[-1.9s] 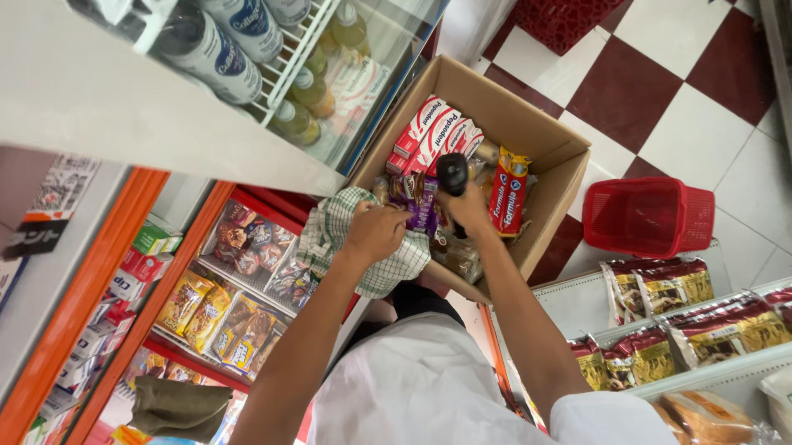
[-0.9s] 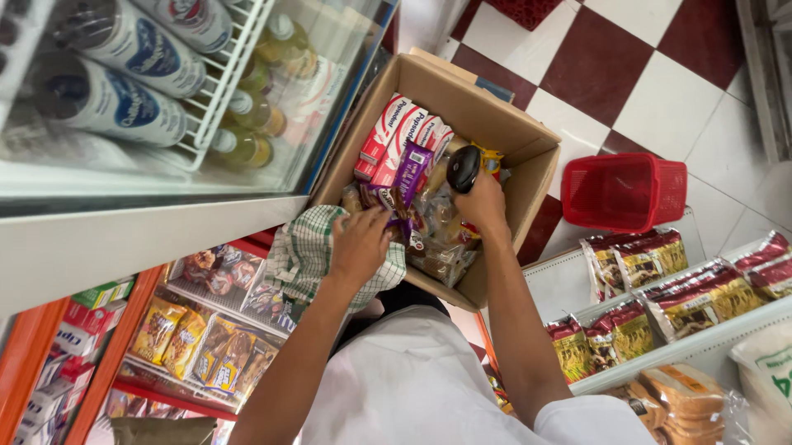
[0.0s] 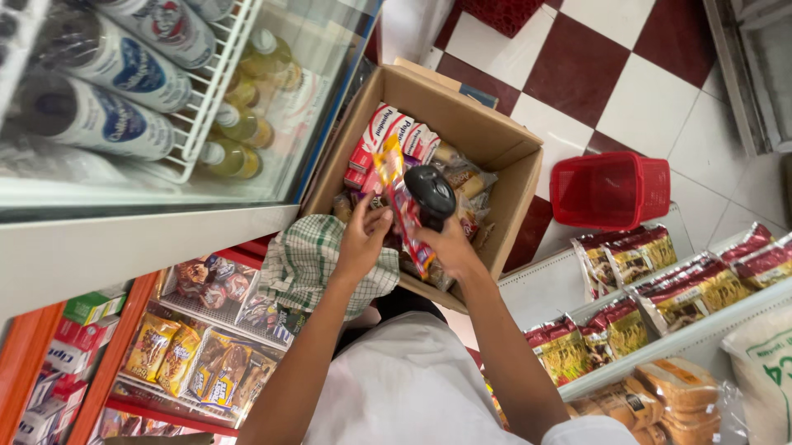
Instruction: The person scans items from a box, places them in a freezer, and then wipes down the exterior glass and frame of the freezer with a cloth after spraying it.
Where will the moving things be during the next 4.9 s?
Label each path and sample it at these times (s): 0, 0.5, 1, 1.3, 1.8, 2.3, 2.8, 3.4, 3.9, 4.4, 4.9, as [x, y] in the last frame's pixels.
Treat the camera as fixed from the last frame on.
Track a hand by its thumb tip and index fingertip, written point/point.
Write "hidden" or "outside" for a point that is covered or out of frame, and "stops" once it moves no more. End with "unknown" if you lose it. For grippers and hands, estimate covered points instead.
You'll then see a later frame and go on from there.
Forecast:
black handheld barcode scanner: [429, 194] [403, 227] [328, 280] [283, 310] [295, 329] [246, 345] [231, 337] [237, 335] [221, 347] [222, 385] [234, 387]
red and yellow Formula toothbrush packs: [401, 204] [366, 270] [303, 336] [248, 365] [220, 369] [204, 401] [222, 418] [220, 404] [212, 417] [211, 390] [210, 391]
left hand: [389, 213]/[377, 191] [363, 265]/[361, 251] [284, 323]/[289, 309] [239, 353]/[236, 339] [200, 371]/[202, 362] [219, 424]/[167, 402] [228, 398]/[230, 377] [210, 379]/[217, 373] [213, 389]/[216, 375] [208, 368]/[212, 362] [215, 375]/[218, 371]
right hand: [409, 233]/[416, 212] [379, 267]/[384, 246] [320, 320]/[319, 297] [276, 345]/[279, 322] [273, 357]/[278, 335] [250, 386]/[239, 360] [231, 375]/[226, 353] [223, 367]/[227, 350] [208, 380]/[212, 370] [215, 413]/[217, 388] [228, 420]/[230, 403]

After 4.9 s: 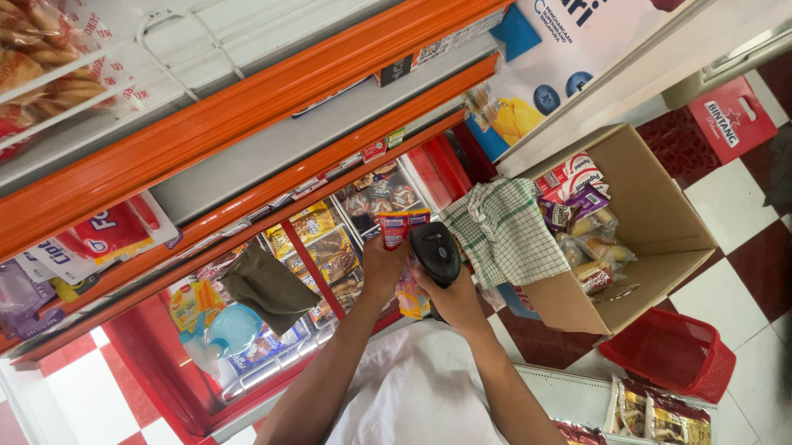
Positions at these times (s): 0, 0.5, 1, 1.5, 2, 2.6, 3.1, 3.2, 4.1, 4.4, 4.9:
black handheld barcode scanner: [436, 253] [422, 271] [441, 265] [366, 283] [278, 293] [158, 253] [193, 207] [197, 200] [439, 264] [553, 278] [637, 243]
red and yellow Formula toothbrush packs: [403, 247] [409, 238] [402, 288] [326, 314] [235, 321] [93, 266] [105, 223] [108, 220] [94, 235] stops
left hand: [411, 239]/[412, 239] [416, 252]/[413, 246] [397, 288]/[394, 281] [347, 362]/[346, 357] [296, 414]/[269, 413] [170, 350]/[113, 340] [118, 276]/[58, 270] [116, 270]/[56, 269] [411, 290]/[410, 283] [517, 277]/[520, 263] [554, 261]/[547, 247]
right hand: [414, 274]/[417, 265] [402, 291]/[406, 285] [429, 272]/[423, 268] [347, 319]/[352, 298] [251, 344]/[258, 309] [146, 291]/[136, 247] [173, 242]/[182, 232] [178, 236]/[186, 225] [413, 277]/[418, 261] [529, 283]/[532, 273] [610, 245]/[611, 243]

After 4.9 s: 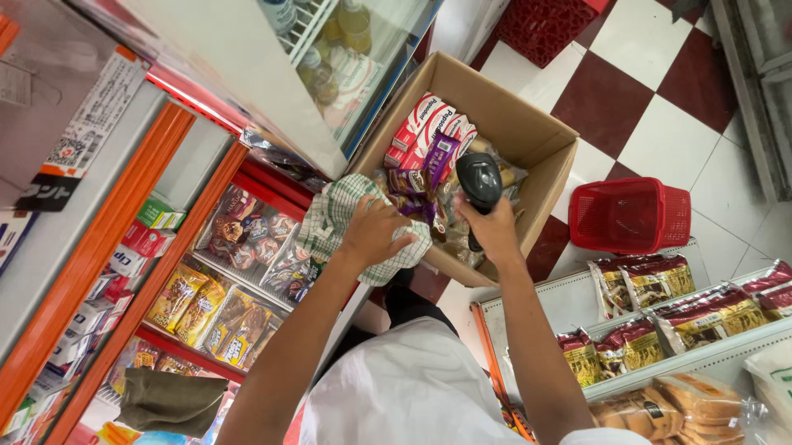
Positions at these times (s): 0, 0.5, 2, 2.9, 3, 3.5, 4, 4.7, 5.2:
black handheld barcode scanner: [479, 184] [439, 160] [456, 182] [388, 215] [381, 220] [346, 249] [328, 266] [302, 294] [294, 318]
purple Bonita snack pack: hidden hidden [427, 205] [358, 275] [351, 284] [322, 315] [295, 339] [255, 329] [237, 316]
left hand: [415, 238]/[408, 224] [422, 231]/[412, 226] [414, 186]/[396, 161] [331, 247]/[344, 250] [325, 255]/[338, 264] [301, 306]/[301, 303] [277, 329]/[255, 309] [261, 323]/[241, 294] [253, 319]/[228, 293]
right hand: [454, 199]/[458, 194] [417, 182]/[435, 166] [442, 217]/[443, 193] [365, 248]/[370, 230] [359, 251]/[361, 235] [321, 281]/[325, 273] [300, 294]/[305, 284] [287, 319]/[291, 309] [280, 346]/[291, 342]

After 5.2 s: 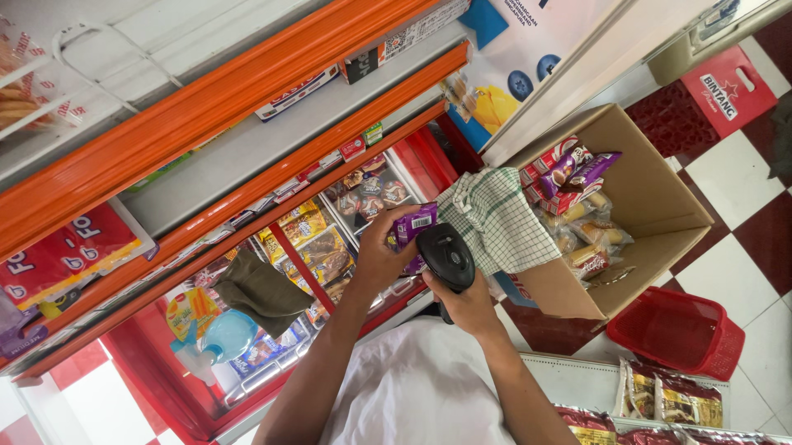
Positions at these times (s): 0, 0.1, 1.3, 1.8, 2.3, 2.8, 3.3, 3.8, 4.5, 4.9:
black handheld barcode scanner: [445, 258] [445, 260] [422, 231] [350, 255] [302, 289] [268, 304] [300, 278] [481, 300] [591, 249] [523, 244]
green and white checkered cloth: [496, 219] [496, 219] [496, 219] [496, 219] [496, 219] [496, 219] [496, 219] [496, 219] [493, 216] [443, 265]
purple Bonita snack pack: [412, 232] [412, 233] [380, 243] [317, 250] [262, 269] [234, 277] [266, 267] [437, 296] [534, 264] [477, 273]
left hand: [421, 241]/[417, 209] [422, 241]/[417, 209] [382, 301]/[384, 295] [293, 346]/[242, 322] [251, 363]/[213, 335] [219, 379]/[177, 353] [230, 367]/[203, 336] [403, 339]/[403, 302] [488, 230]/[465, 199] [397, 258]/[406, 252]
right hand: [425, 277]/[430, 279] [424, 277]/[429, 278] [410, 246]/[404, 232] [327, 297]/[324, 257] [281, 336]/[275, 289] [250, 345]/[243, 300] [280, 315]/[279, 273] [443, 314]/[462, 286] [557, 260]/[568, 243] [504, 271]/[509, 246]

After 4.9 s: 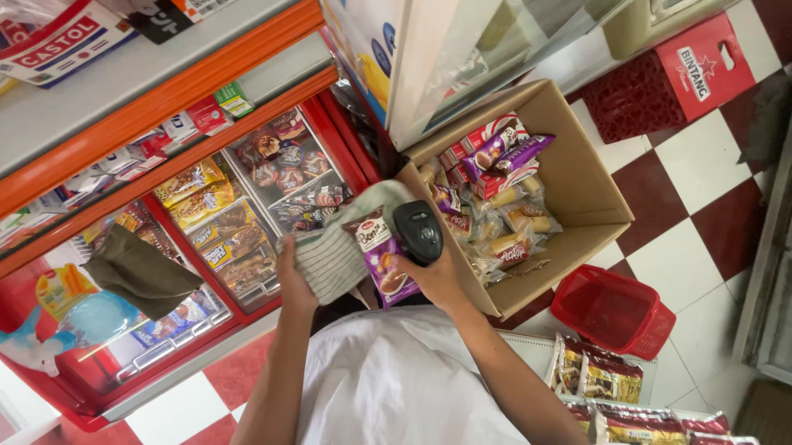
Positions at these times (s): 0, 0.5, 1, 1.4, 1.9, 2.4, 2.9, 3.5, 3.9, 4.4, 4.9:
black handheld barcode scanner: [418, 232] [605, 230] [517, 224] [440, 244] [277, 262] [264, 250] [224, 238] [383, 216] [523, 190] [473, 178] [446, 167]
green and white checkered cloth: [340, 247] [396, 261] [453, 241] [401, 276] [252, 315] [237, 293] [212, 288] [332, 248] [453, 196] [450, 174] [477, 185]
purple Bonita snack pack: [382, 256] [547, 226] [498, 198] [498, 198] [498, 198] [498, 198] [498, 198] [498, 198] hidden hidden hidden
blue spray bottle: [84, 323] [84, 323] [84, 323] [84, 323] [84, 323] [100, 304] [92, 315] [208, 266] [313, 228] [346, 224] [339, 232]
olive green cloth: [140, 272] [140, 272] [140, 272] [140, 272] [140, 272] [144, 265] [150, 288] [272, 268] [368, 249] [392, 243] [383, 255]
left hand: [286, 238]/[301, 231] [369, 208]/[383, 214] [454, 215]/[445, 211] [386, 252]/[391, 242] [184, 337]/[179, 326] [150, 289]/[72, 319] [144, 313]/[69, 311] [248, 294]/[208, 255] [342, 265]/[301, 213] [374, 256]/[331, 212] [351, 238]/[329, 216]
right hand: [393, 261]/[404, 234] [568, 231]/[590, 221] [495, 233]/[498, 224] [422, 269]/[429, 238] [259, 300]/[269, 289] [238, 284]/[248, 272] [201, 275]/[205, 265] [346, 240]/[360, 217] [487, 191]/[501, 189] [456, 199]/[475, 189] [363, 243]/[368, 205]

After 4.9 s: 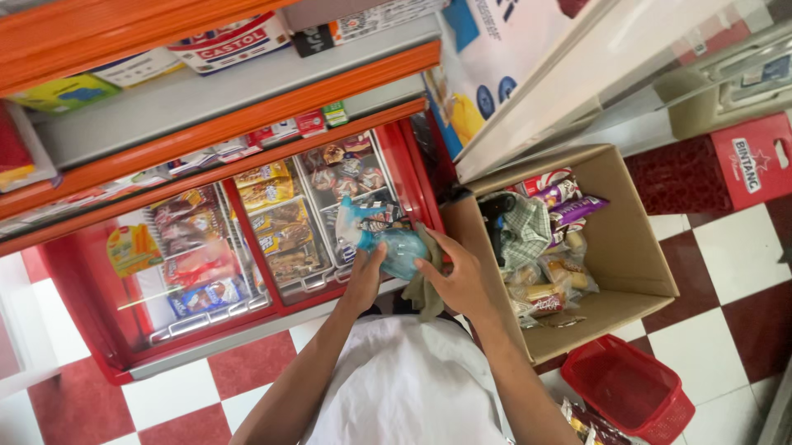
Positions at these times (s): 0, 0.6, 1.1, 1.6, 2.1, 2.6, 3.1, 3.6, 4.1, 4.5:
blue spray bottle: [392, 248] [339, 294] [328, 299] [310, 298] [308, 295] [283, 298] [263, 299] [244, 296] stops
olive green cloth: [426, 278] [404, 262] [385, 264] [418, 253] [411, 249] [342, 190] [365, 197] [284, 233] [274, 196] [319, 197]
left hand: [397, 256]/[379, 232] [344, 270]/[345, 252] [330, 273]/[339, 259] [326, 250]/[327, 246] [326, 240]/[324, 250] [290, 243]/[288, 239] [274, 242]/[272, 228] [243, 240]/[247, 226] [248, 244]/[260, 244] [243, 243]/[260, 245]
right hand: [416, 263]/[427, 229] [406, 261]/[408, 244] [380, 270]/[393, 254] [417, 250]/[433, 240] [404, 241]/[420, 231] [336, 226]/[344, 192] [358, 233]/[358, 202] [278, 275]/[264, 248] [254, 216]/[249, 186] [306, 230]/[303, 198]

